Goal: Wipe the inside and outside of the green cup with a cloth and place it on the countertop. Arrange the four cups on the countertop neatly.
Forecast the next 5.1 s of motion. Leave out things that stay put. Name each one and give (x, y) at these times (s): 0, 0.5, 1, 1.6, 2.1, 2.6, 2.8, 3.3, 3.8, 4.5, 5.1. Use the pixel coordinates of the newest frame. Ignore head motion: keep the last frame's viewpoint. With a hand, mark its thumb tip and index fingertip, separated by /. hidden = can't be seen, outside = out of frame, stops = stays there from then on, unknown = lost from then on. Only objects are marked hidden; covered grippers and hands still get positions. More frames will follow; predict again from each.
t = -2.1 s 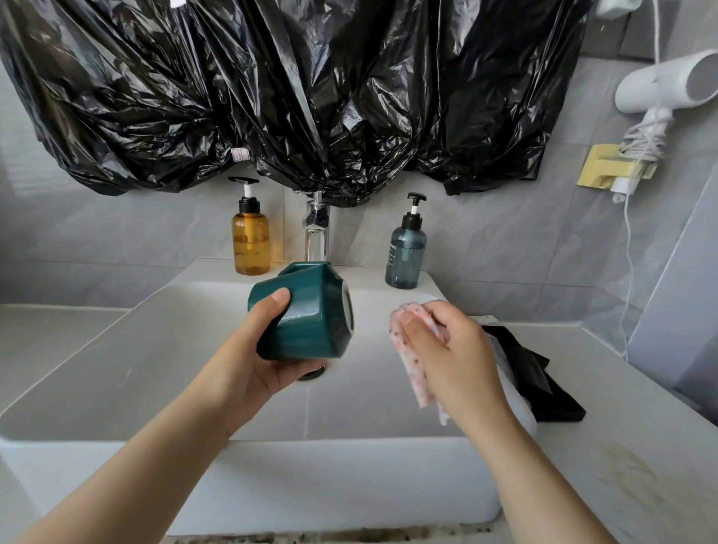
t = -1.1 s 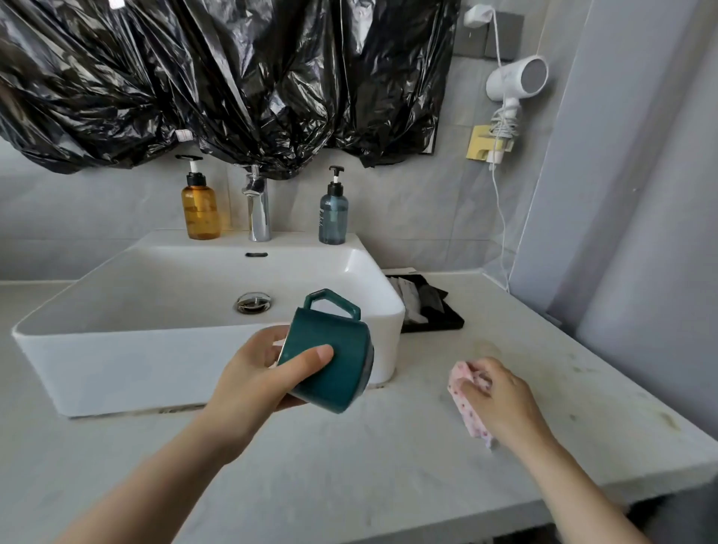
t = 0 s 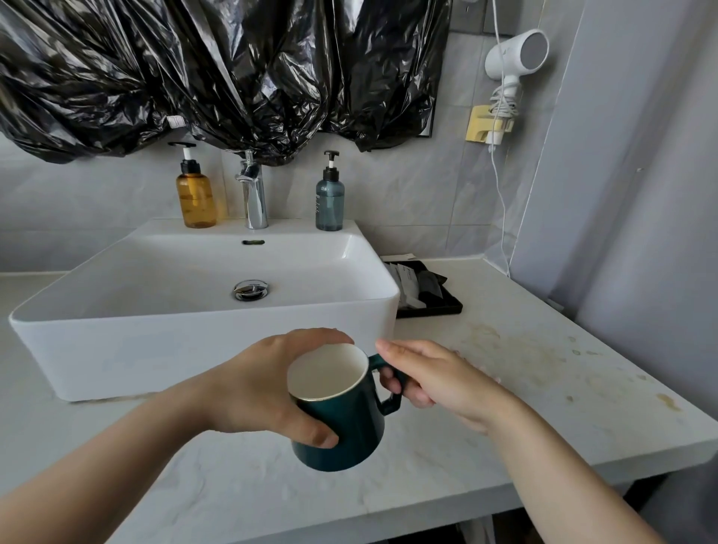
green mug: (335, 406) (321, 381) (155, 453) outside outside outside outside outside outside outside outside
left hand: (331, 433)/(357, 349) (244, 364)/(257, 375) outside outside outside outside outside outside outside outside outside
right hand: (377, 339)/(390, 377) (383, 343)/(388, 382) (225, 414)/(220, 465) outside outside outside outside outside outside outside outside

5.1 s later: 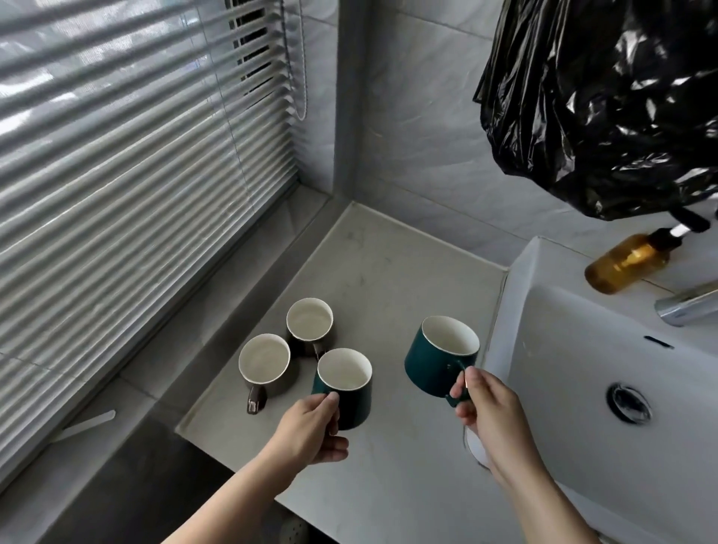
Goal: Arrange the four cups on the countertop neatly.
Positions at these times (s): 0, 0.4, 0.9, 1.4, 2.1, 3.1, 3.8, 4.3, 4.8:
green mug: (442, 356) (468, 323) (440, 272) (425, 245) (416, 244) (410, 244) (399, 220) stops
green mug: (342, 387) (372, 327) (361, 243) (361, 210) stops
left hand: (335, 395)/(335, 422) (369, 341)/(380, 359) (353, 248)/(360, 259) (354, 216)/(357, 224) (354, 216)/(355, 221) (360, 217)/(356, 226) (336, 258)/(332, 244) stops
right hand: (468, 369)/(455, 392) (492, 335)/(478, 355) (458, 280)/(441, 294) (437, 253)/(423, 263) (429, 253)/(416, 262) (421, 253)/(409, 261) (401, 234)/(390, 234) (395, 238)/(385, 238) (397, 244)/(403, 250)

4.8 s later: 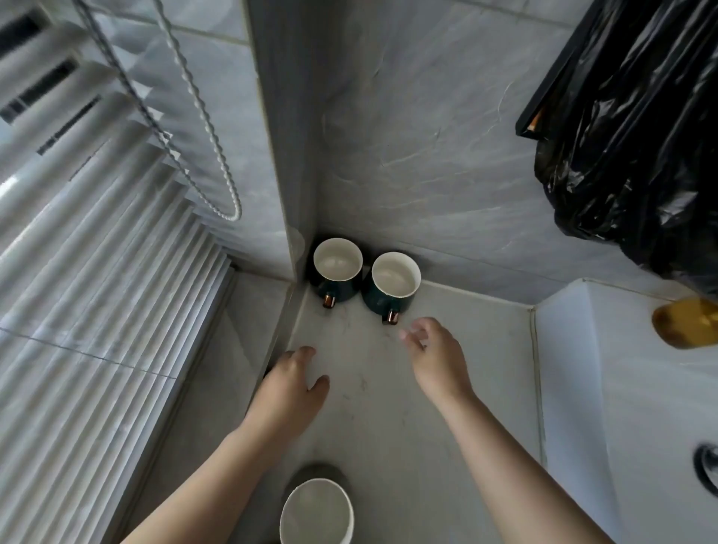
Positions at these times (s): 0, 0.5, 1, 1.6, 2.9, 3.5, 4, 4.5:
brown mug: outside outside outside outside (450, 372) (452, 299) (449, 296) (448, 295)
brown mug: (316, 515) (316, 515) (316, 515) (319, 507) (566, 431) (547, 372) (539, 368) (544, 374)
left hand: (323, 370)/(312, 343) (306, 490)/(300, 459) outside outside (434, 403)/(445, 427) (442, 328)/(453, 341) (444, 328)/(450, 340) (438, 329)/(450, 338)
right hand: (404, 329)/(410, 327) (431, 500)/(431, 512) outside outside (612, 472)/(591, 496) (580, 400)/(563, 416) (569, 397)/(556, 415) (571, 404)/(558, 420)

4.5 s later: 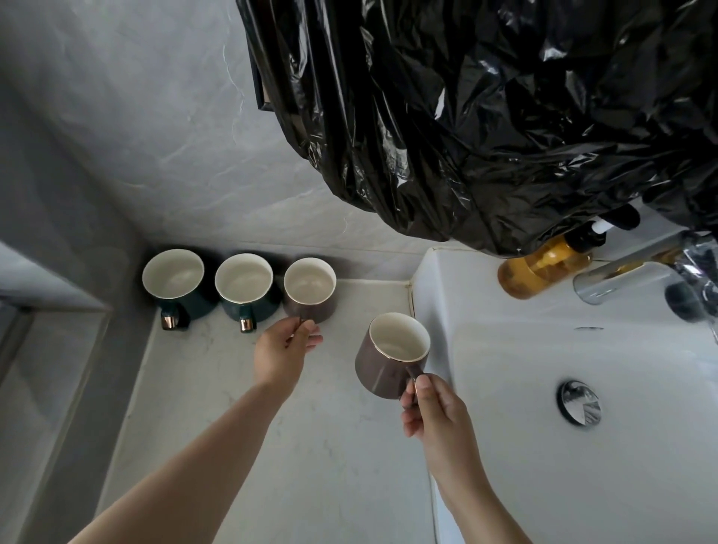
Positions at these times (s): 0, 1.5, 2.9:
brown mug: (393, 354) (368, 291) (368, 294)
left hand: (304, 327)/(315, 335) (260, 358)/(262, 335) (255, 331)/(236, 320)
right hand: (420, 380)/(405, 400) (379, 318)/(365, 326) (299, 328)/(312, 333)

